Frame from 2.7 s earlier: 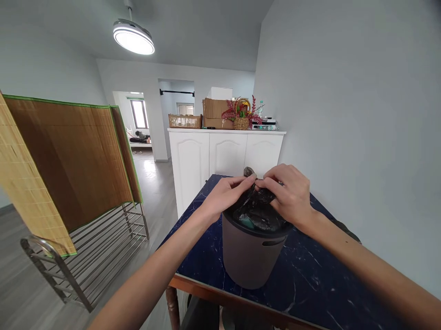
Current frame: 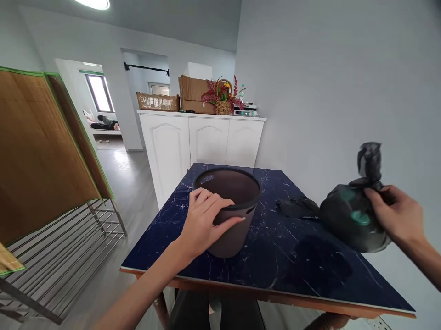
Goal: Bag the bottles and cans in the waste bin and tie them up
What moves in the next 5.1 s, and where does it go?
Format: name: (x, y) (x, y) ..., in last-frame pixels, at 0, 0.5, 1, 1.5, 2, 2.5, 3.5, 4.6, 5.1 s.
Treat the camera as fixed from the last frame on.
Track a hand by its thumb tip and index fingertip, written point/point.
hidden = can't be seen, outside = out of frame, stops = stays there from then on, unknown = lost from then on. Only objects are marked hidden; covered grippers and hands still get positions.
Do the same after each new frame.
mauve waste bin with black rim: (227, 212) (213, 199) (199, 190) stops
filled black trash bag: (355, 215) (336, 223) (337, 228) stops
empty black trash bag: (298, 209) (298, 209) (298, 209) (278, 200) (236, 209) (202, 278) hidden hidden hidden
left hand: (241, 217)/(234, 207) (222, 201)/(216, 195) (202, 202)/(204, 184) (171, 224)/(159, 208) (168, 257)/(172, 250) (196, 258)/(204, 265) (185, 211)/(197, 210) (156, 246)/(178, 244) unknown
right hand: (368, 188)/(373, 197) (303, 216)/(311, 223) (260, 216)/(255, 206) (267, 206)/(279, 208) (235, 257)/(231, 242) (256, 236)/(243, 221) (263, 288)/(246, 285) (218, 268)/(199, 275) (235, 227)/(229, 196)

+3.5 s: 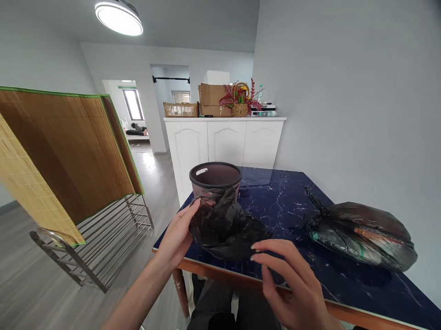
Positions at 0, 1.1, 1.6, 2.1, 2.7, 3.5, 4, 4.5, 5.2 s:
mauve waste bin with black rim: (216, 185) (216, 185) (216, 185) (216, 185) (216, 185) (216, 185) (216, 185) (216, 185) (222, 204)
empty black trash bag: (224, 226) hidden (164, 227) (183, 170) (217, 174) (220, 187) (221, 189) (221, 193) (222, 199)
left hand: (203, 200)/(213, 201) (186, 214)/(198, 218) unknown
right hand: (267, 268)/(251, 261) (228, 241)/(213, 244) (246, 218)/(241, 191) (233, 159)/(239, 159) (230, 190)/(225, 184) (211, 194)/(206, 187) (221, 174)/(215, 173) (246, 165)/(234, 171) (246, 213)/(249, 173)

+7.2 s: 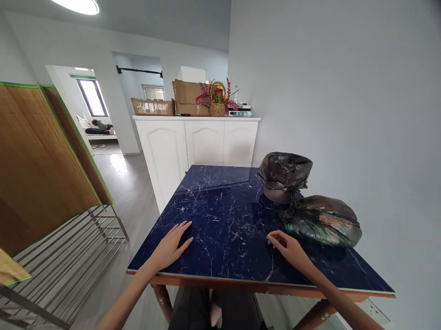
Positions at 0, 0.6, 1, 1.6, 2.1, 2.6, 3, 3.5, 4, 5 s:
filled black trash bag: (322, 221) (322, 221) (326, 218) (277, 212) (218, 215) (222, 220) (220, 226) (215, 229) (213, 235) (218, 231)
clear bottle with teal cap: hidden hidden hidden hidden hidden hidden hidden hidden (204, 249) (202, 239)
left hand: (192, 239)/(193, 222) (192, 240)/(193, 223) (191, 239)/(193, 221) (191, 239)/(193, 224) (210, 238)/(207, 238) (198, 226)/(196, 229) (180, 222)/(183, 234) (171, 239)/(168, 247) (183, 273)/(196, 264) (203, 243)/(197, 239)
right hand: (269, 238)/(268, 242) (272, 237)/(271, 240) (293, 222)/(294, 219) (259, 227)/(261, 221) (214, 242)/(211, 230) (232, 237)/(230, 231) (247, 231)/(247, 226) (203, 273)/(187, 259) (209, 276)/(205, 273) (238, 262)/(233, 237)

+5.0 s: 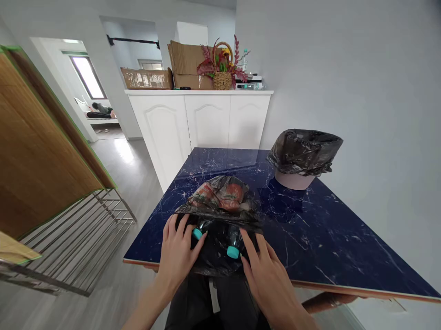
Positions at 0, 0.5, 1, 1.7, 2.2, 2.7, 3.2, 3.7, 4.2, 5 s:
filled black trash bag: (220, 220) (199, 215) (199, 215) (199, 215) (201, 212) (203, 201) (193, 202) (182, 203) stops
clear bottle with teal cap: (203, 228) (179, 221) (144, 170) (171, 174) stops
clear bottle with teal cap: (235, 241) (223, 231) (219, 227) (216, 224) (218, 205) (170, 202) (154, 182) (158, 183) stops
orange soda can: (233, 196) (233, 196) (233, 196) (233, 196) (233, 196) (233, 196) (233, 196) (206, 208) (203, 213) (164, 234)
left hand: (204, 233)/(196, 228) (167, 234)/(167, 220) (124, 160)/(120, 153) (172, 167)/(168, 161) (197, 228)/(204, 211) (187, 216)/(183, 194) (163, 183)/(157, 181) (149, 196)/(130, 186) (160, 203)/(142, 192) (172, 263)/(160, 212)
right hand: (244, 257)/(239, 228) (231, 245)/(224, 222) (233, 241)/(221, 222) (222, 232)/(209, 229) (226, 219)/(215, 205) (226, 219)/(213, 188) unknown

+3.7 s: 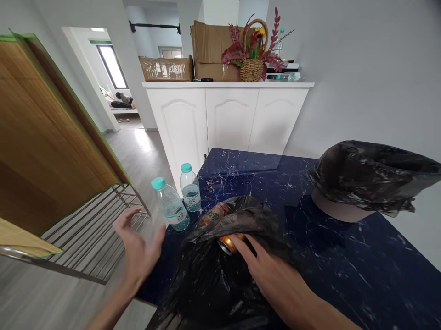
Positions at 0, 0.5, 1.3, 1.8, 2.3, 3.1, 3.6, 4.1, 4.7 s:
filled black trash bag: (224, 266) (224, 266) (224, 266) (224, 266) (224, 266) (220, 281) (247, 304) (254, 300) (259, 318)
orange soda can: (232, 242) (225, 243) (179, 318) (146, 241) (162, 234) (168, 235) stops
orange soda can: (215, 214) (215, 214) (215, 214) (215, 214) (214, 219) hidden hidden (254, 293) (231, 286)
left hand: (164, 222)/(142, 209) (176, 234)/(156, 219) outside/(179, 266) (166, 243)/(152, 231) (179, 235)/(162, 226) (168, 256)/(152, 230) (207, 296)/(226, 276) (199, 260)/(220, 244) outside/(210, 268)
right hand: (266, 268)/(228, 235) (255, 262)/(215, 238) outside/(182, 286) (239, 311)/(215, 274) (214, 253)/(204, 228) (232, 255)/(217, 255) (243, 286)/(232, 296) outside/(242, 286) outside/(224, 272)

